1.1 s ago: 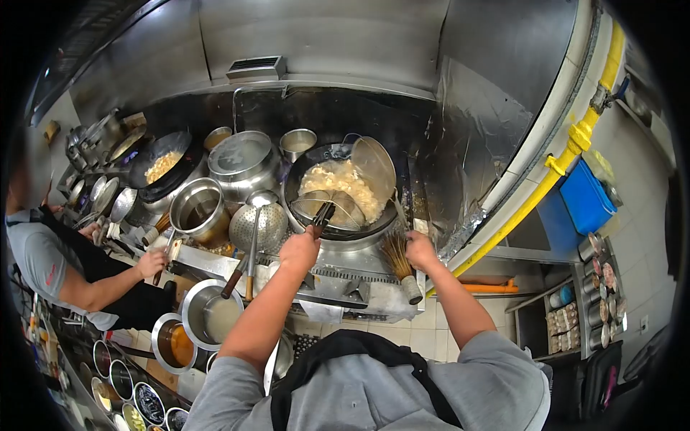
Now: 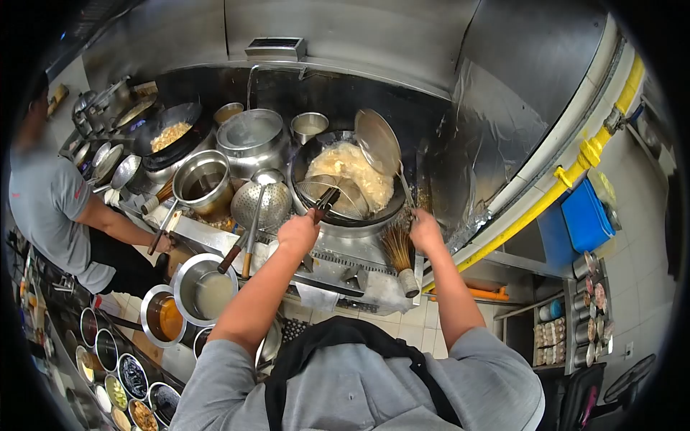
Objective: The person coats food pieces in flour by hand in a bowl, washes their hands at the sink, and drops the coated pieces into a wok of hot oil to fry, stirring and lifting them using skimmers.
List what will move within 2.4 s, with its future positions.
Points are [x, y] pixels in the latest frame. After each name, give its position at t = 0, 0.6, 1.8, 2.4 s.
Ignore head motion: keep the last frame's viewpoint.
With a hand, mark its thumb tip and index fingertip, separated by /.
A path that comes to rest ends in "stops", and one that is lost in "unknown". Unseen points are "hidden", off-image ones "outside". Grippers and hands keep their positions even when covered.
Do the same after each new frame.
fine mesh skimmer with metal handle: [378, 144] [373, 162] [385, 165] [384, 163]
left hand: [317, 226]/[312, 211] [319, 224]/[312, 208] [290, 229]/[292, 205] [308, 419]/[298, 413]
right hand: [417, 222]/[412, 212] [401, 236]/[396, 227] [399, 226]/[401, 213] [405, 222]/[407, 211]

